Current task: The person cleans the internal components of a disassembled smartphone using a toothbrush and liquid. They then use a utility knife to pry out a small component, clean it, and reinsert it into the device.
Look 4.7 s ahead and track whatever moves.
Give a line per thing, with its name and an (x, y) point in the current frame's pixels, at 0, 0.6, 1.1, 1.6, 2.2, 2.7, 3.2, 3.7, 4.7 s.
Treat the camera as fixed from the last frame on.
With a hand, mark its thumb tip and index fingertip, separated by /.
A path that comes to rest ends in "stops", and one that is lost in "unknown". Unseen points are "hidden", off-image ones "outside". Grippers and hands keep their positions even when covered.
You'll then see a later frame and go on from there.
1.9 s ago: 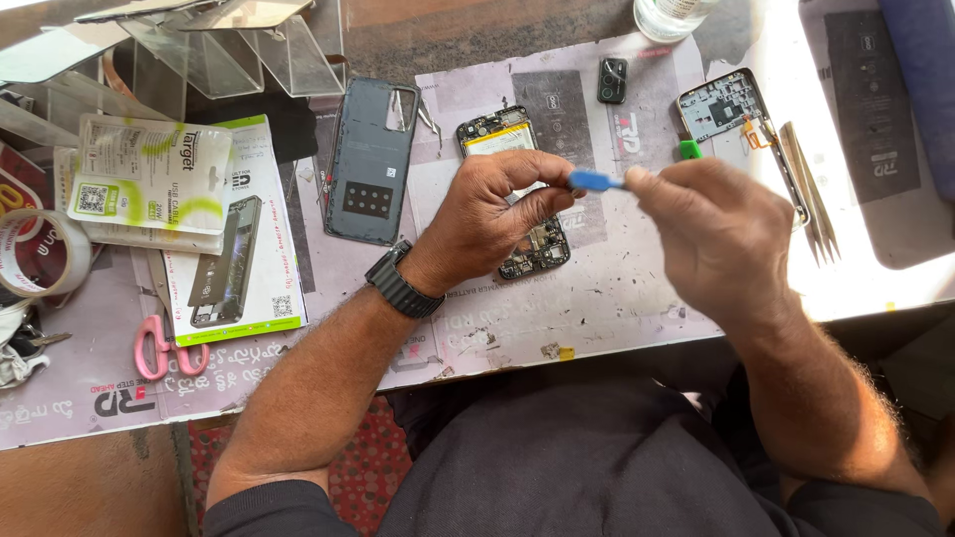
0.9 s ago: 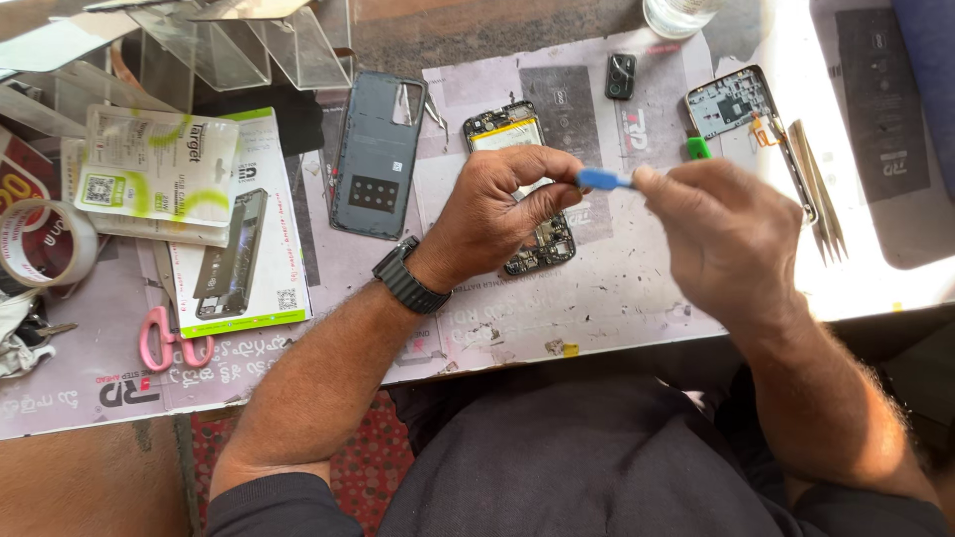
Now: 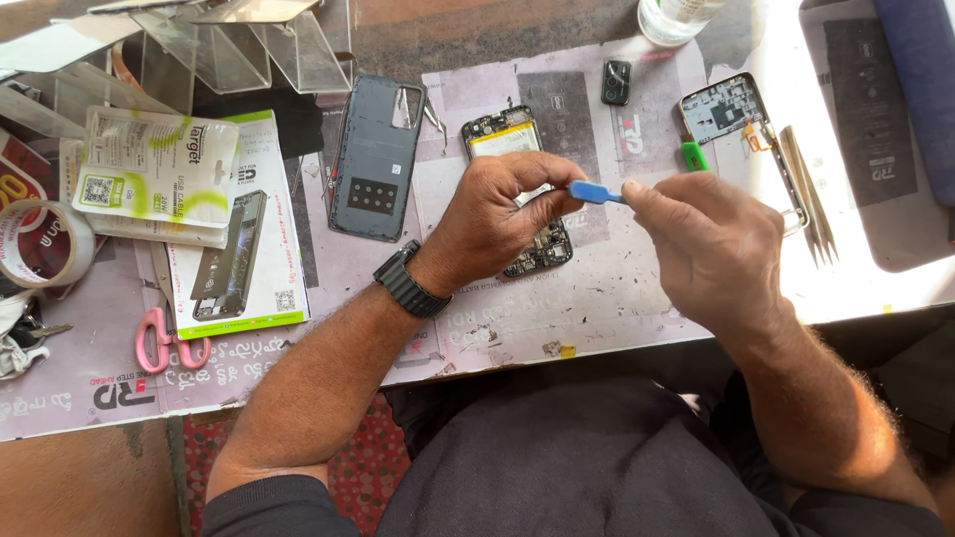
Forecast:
blue toothbrush: (675, 209) (653, 261) (649, 257) (650, 258) (637, 273) (717, 270) stops
tiny phone component: (567, 186) (561, 183) (564, 183) (563, 185) (560, 187) (559, 184) hidden hidden (570, 266)
left hand: (581, 204)/(588, 190) (561, 195)/(564, 185) (563, 195)/(566, 186) (559, 196)/(562, 188) (558, 196)/(562, 191) (560, 191)/(563, 184) (560, 273)/(559, 263) (570, 279)/(557, 272) (562, 278)/(555, 264)
right hand: (639, 196)/(631, 179) (628, 251)/(602, 245) (609, 254)/(598, 248) (617, 258)/(602, 251) (613, 260)/(598, 256) (689, 252)/(701, 245) (613, 293)/(626, 273) (587, 269)/(594, 260) (581, 278)/(581, 264)

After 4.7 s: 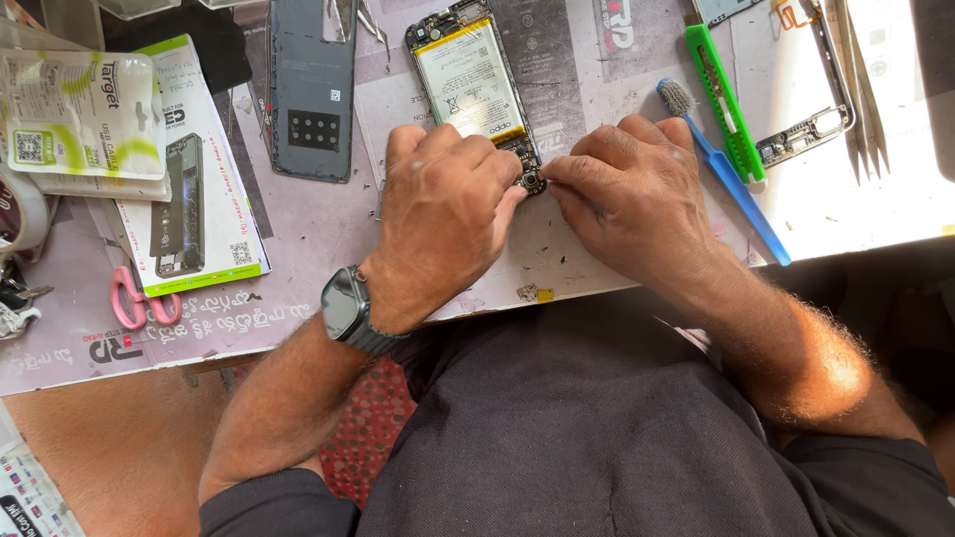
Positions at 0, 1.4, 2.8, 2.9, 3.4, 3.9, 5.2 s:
right hand: (554, 188)/(552, 172) (555, 190)/(552, 172) (557, 196)/(547, 182) (560, 194)/(550, 180) (573, 186)/(567, 176) (574, 199)/(554, 187) (556, 211)/(541, 189)

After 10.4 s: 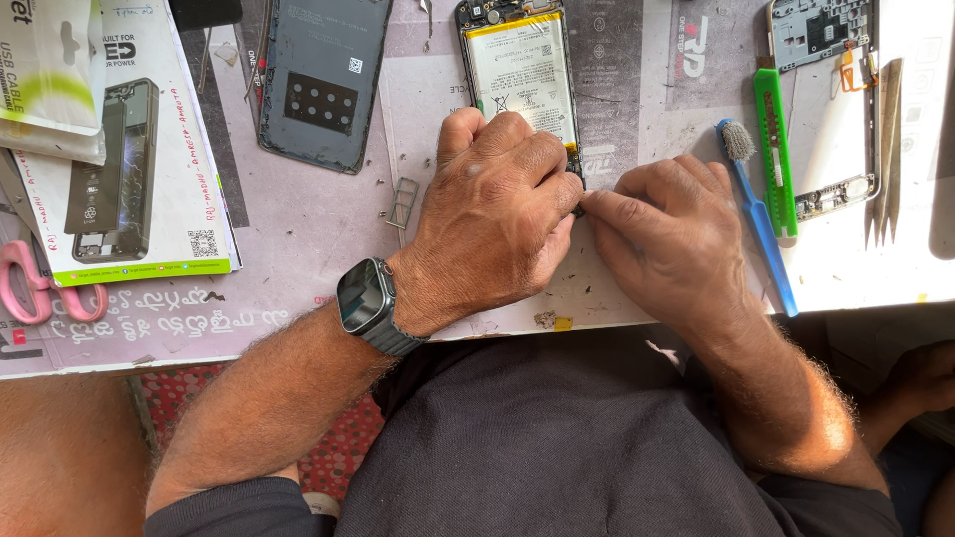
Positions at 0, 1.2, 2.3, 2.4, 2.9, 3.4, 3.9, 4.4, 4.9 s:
opened smartphone with exposed battery: (522, 110) (518, 77) (573, 196) (576, 213) (619, 212) (613, 233) stops
left hand: (572, 217)/(570, 197) (514, 257)/(488, 228) (618, 198)/(648, 102) (611, 233)/(640, 173) (625, 206)/(637, 180) (598, 141)/(622, 137) (600, 145)/(615, 149) (600, 148)/(618, 147) (599, 157)/(613, 156)
right hand: (595, 218)/(591, 198) (560, 211)/(592, 155) (689, 209)/(663, 152) (688, 218)/(656, 157) (692, 170)/(659, 122) (642, 199)/(637, 147) (631, 200)/(633, 149) (616, 174)/(637, 132) (615, 173)/(634, 147)

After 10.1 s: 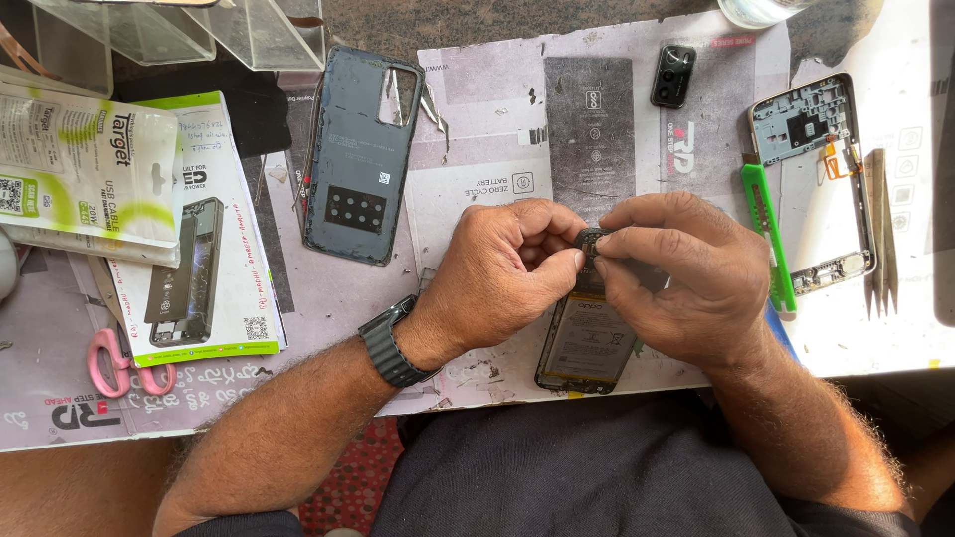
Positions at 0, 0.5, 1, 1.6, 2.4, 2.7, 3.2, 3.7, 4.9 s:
left hand: (578, 256)/(595, 246) (580, 258)/(596, 247) (580, 258)/(595, 251) (581, 256)/(596, 255) (581, 260)/(591, 262) (582, 260)/(592, 262) (581, 261)/(592, 264) (581, 262)/(586, 266) (567, 259)/(584, 263)
right hand: (603, 253)/(609, 242) (602, 252)/(611, 243) (601, 257)/(609, 247) (608, 259)/(617, 239) (612, 269)/(615, 233) stops

